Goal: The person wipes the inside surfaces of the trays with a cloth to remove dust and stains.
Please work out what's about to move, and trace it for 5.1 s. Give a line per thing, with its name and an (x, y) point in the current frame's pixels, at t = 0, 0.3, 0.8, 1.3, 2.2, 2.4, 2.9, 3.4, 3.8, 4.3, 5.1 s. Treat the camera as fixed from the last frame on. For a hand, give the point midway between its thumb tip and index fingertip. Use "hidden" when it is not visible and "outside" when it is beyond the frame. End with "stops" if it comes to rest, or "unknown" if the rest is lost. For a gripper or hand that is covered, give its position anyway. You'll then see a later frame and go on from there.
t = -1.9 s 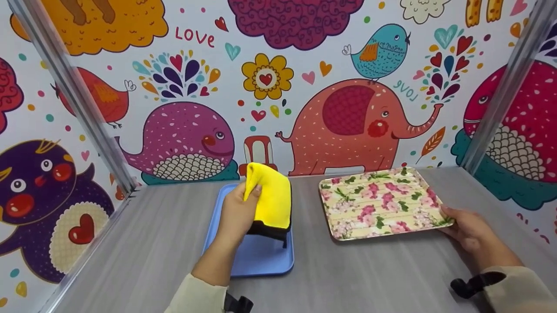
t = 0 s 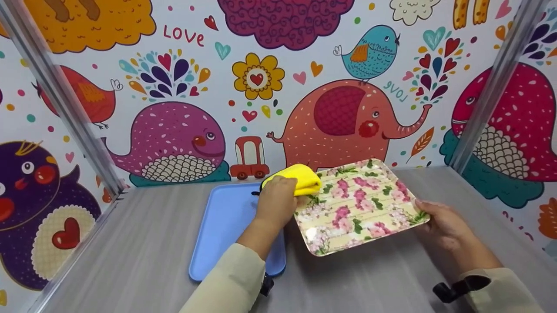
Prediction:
yellow cloth with black trim: (294, 181) (291, 182) (287, 180) (284, 181) (293, 182) (298, 181) (305, 179) (316, 178) (324, 179) (332, 181) (347, 186)
floral patterned tray: (359, 205) (356, 204) (349, 203) (344, 203) (330, 205) (327, 206) (322, 207) (317, 209) (314, 212) stops
left hand: (298, 194) (295, 198) (295, 198) (296, 199) (310, 201) (315, 200) (322, 199) (331, 197) (340, 200) (348, 202) (359, 209)
right hand: (412, 205) (410, 203) (405, 202) (400, 204) (389, 206) (387, 207) (381, 209) (375, 210) stops

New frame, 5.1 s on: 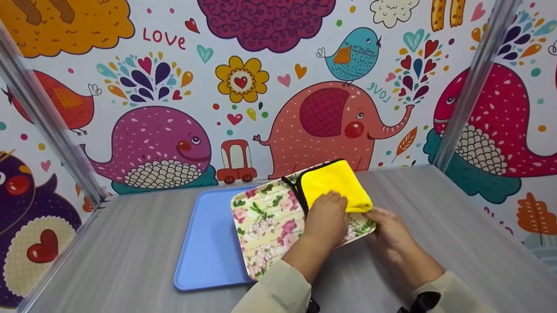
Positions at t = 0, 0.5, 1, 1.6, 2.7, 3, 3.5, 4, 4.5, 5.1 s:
yellow cloth with black trim: (333, 188) (333, 191) (314, 187) (317, 185) (340, 199) (341, 202) (330, 197) (307, 188) (297, 184) (307, 188)
left hand: (346, 210) (337, 215) (321, 206) (327, 204) (347, 220) (351, 225) (334, 220) (317, 209) (306, 204) (322, 209)

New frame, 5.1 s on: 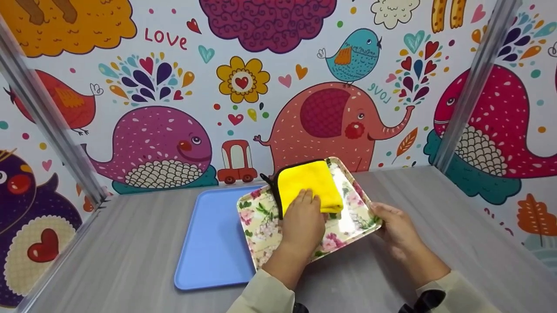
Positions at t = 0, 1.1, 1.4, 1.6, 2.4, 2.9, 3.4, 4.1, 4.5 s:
yellow cloth with black trim: (307, 188) (340, 204) (345, 208) (345, 210) (315, 194) (291, 189) (296, 190) (312, 196) (331, 204)
floral patterned tray: (307, 213) (310, 213) (312, 212) (312, 213) (316, 209) (316, 206) (318, 204) (321, 202) (326, 200)
left hand: (322, 209) (350, 226) (355, 231) (353, 235) (317, 216) (296, 206) (305, 211) (319, 217) (338, 227)
right hand: (369, 208) (369, 206) (373, 206) (373, 205) (375, 203) (377, 202) (377, 202) (381, 202) (384, 202)

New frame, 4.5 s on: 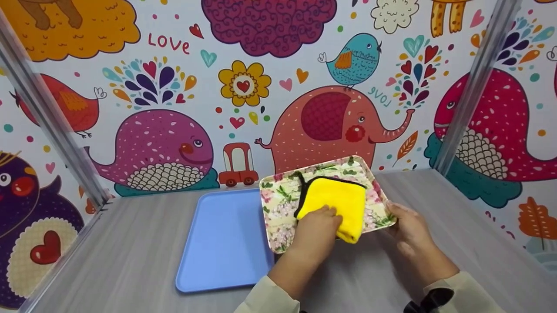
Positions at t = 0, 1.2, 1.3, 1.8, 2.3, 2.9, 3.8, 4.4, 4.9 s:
yellow cloth with black trim: (332, 207) (294, 194) (292, 193) (276, 187) (275, 188) (285, 191) (317, 201) (329, 208) (319, 206)
left hand: (339, 229) (303, 217) (300, 216) (280, 205) (279, 206) (295, 212) (329, 222) (342, 232) (327, 231)

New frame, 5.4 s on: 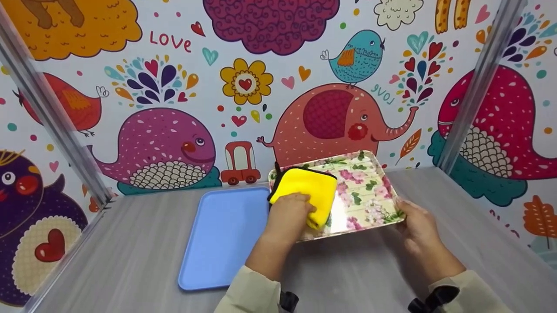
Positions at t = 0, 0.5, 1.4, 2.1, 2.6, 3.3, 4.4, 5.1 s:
yellow cloth with black trim: (304, 197) (285, 187) (290, 191) (298, 194) (309, 198) (324, 206) (299, 211) (293, 202)
floral patterned tray: (335, 197) (336, 195) (338, 191) (342, 189) (344, 188) (344, 188) (341, 189) (340, 191)
left hand: (314, 220) (296, 207) (305, 211) (314, 217) (324, 221) (335, 230) (302, 236) (292, 226)

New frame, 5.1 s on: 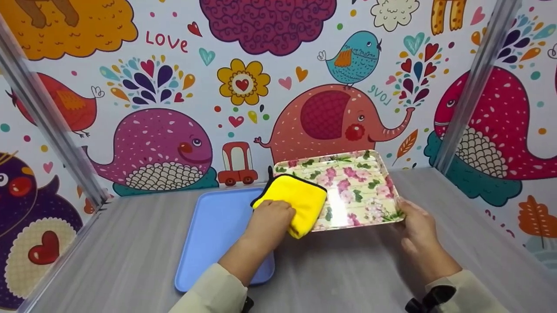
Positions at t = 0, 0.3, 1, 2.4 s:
yellow cloth with black trim: (291, 203) (289, 199) (286, 188) (302, 181)
left hand: (290, 227) (289, 223) (287, 212) (312, 198)

